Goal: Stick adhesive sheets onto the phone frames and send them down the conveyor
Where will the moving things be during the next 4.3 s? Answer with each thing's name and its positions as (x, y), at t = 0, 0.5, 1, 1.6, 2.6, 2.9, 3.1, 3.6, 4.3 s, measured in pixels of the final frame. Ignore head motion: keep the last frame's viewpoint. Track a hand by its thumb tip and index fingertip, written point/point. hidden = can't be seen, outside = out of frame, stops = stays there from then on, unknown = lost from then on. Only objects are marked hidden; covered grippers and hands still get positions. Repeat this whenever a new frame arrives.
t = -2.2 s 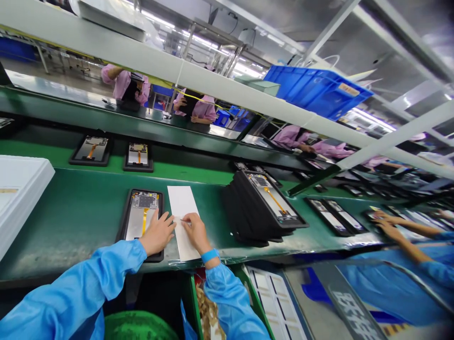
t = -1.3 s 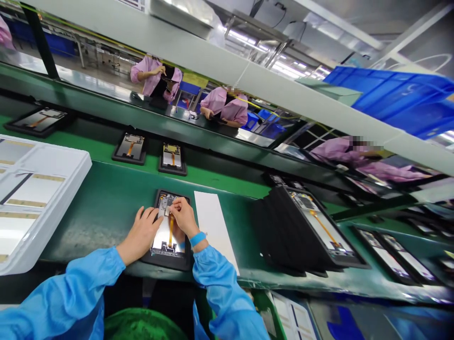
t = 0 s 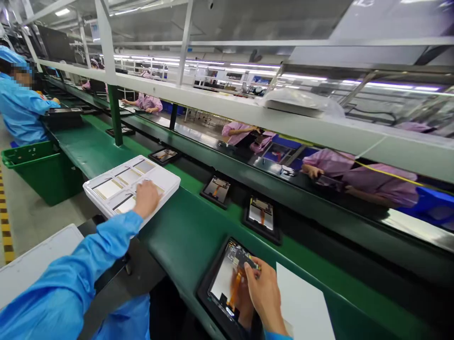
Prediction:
flat silver battery with adhesive strips: (150, 195) (172, 213) (221, 292) (233, 322) (235, 336) (242, 333) (244, 337) outside outside
left hand: (166, 197)/(160, 197) (168, 202)/(164, 196) (222, 270)/(223, 278) (228, 289)/(233, 299) (235, 306)/(239, 315) (238, 307)/(242, 315) (243, 314)/(245, 320) outside outside/(246, 331)
right hand: (247, 262)/(250, 259) (229, 280)/(225, 268) (237, 327)/(227, 326) outside outside outside outside outside outside

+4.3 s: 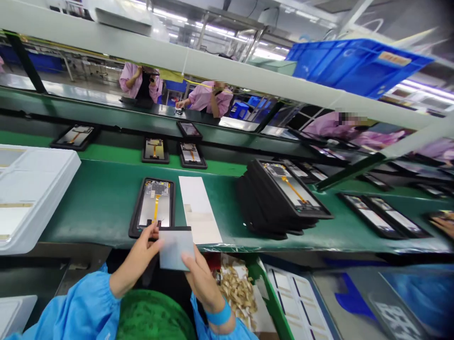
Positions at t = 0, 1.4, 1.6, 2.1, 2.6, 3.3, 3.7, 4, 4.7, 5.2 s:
black phone frame with orange ribbon cable: (154, 207) (154, 207) (154, 207) (154, 207) (154, 207) (154, 207) (153, 207) (149, 170) (159, 147) (159, 147)
black phone frame with orange ribbon cable: (155, 150) (155, 150) (155, 150) (155, 150) (155, 150) (155, 150) (155, 150) (155, 150) (187, 147) (155, 200)
flat silver battery with adhesive strips: (176, 248) (157, 207) (158, 208) (156, 208) (156, 209) (155, 210) (153, 213) (149, 172) (159, 149) (159, 149)
left hand: (164, 240)/(163, 224) (155, 199)/(153, 195) (155, 199)/(153, 196) (155, 199)/(154, 196) (151, 199)/(152, 196) (149, 200)/(144, 189) (146, 201)/(140, 190) (143, 168)/(133, 161) (182, 153)/(178, 151) (141, 207)/(135, 195)
right hand: (182, 252)/(176, 235) (182, 191)/(178, 190) (180, 194)/(176, 193) (168, 209)/(164, 206) (166, 215)/(163, 208) (167, 214)/(165, 205) (174, 211)/(172, 203) (196, 187)/(195, 178) (198, 159)/(199, 157) (208, 212)/(203, 208)

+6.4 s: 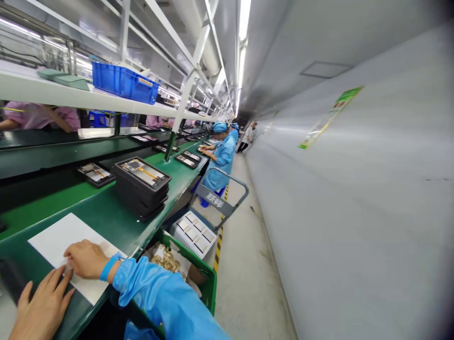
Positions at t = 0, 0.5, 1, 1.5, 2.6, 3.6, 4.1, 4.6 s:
small piece of clear tape: (68, 263) (46, 266) outside outside outside hidden hidden hidden
left hand: (62, 287)/(70, 273) (57, 302)/(62, 277) outside outside outside outside unknown
right hand: (69, 262)/(65, 258) (49, 258)/(53, 252) outside outside outside outside unknown

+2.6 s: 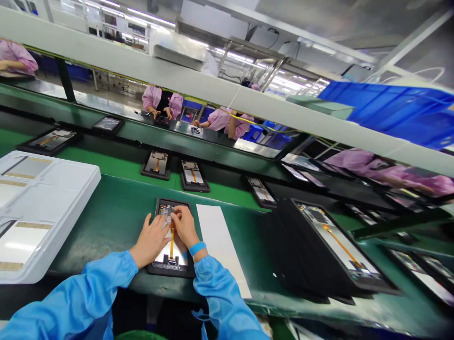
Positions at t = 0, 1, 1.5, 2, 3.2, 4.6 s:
flat silver battery with adhesive strips: (20, 246) (20, 246) (27, 246) (80, 261) (188, 305) (206, 317)
left hand: (171, 237)/(173, 225) (164, 230)/(157, 219) (26, 233)/(8, 239) (94, 254)/(88, 236) (204, 299)/(202, 284) (197, 271)/(219, 288)
right hand: (176, 217)/(175, 212) (188, 243)/(188, 234) unknown

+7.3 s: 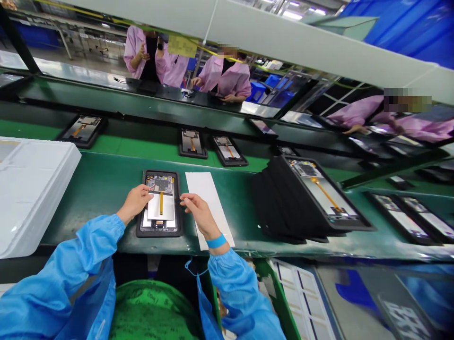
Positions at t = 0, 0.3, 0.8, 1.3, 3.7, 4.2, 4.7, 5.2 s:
black phone frame with orange ribbon cable: (192, 143) (192, 143) (192, 143) (192, 143) hidden (181, 171) (163, 218) (157, 210)
flat silver battery with adhesive strips: (160, 207) (161, 206) (161, 207) (159, 208) (184, 143) stops
right hand: (186, 199)/(182, 197) (182, 203)/(178, 200) (180, 205)/(176, 201) (170, 214)/(168, 206) unknown

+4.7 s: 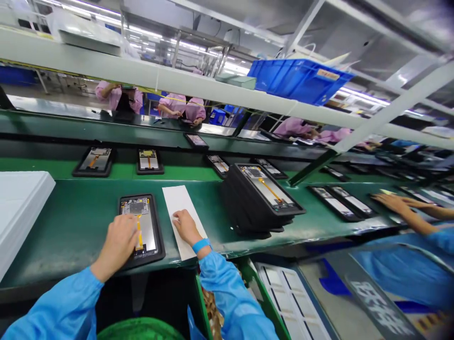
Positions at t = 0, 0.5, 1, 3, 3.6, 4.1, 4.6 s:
flat silver battery with adhesive strips: hidden hidden hidden hidden (103, 246) (137, 248) (142, 257)
left hand: (137, 229)/(139, 220) (169, 228)/(172, 216) (148, 253)/(156, 242) unknown
right hand: (176, 220)/(173, 216) (177, 223)/(173, 221) (152, 211)/(151, 213) (136, 228)/(138, 225) (128, 253)/(116, 254) (159, 259)/(152, 262) (164, 274)/(159, 274)

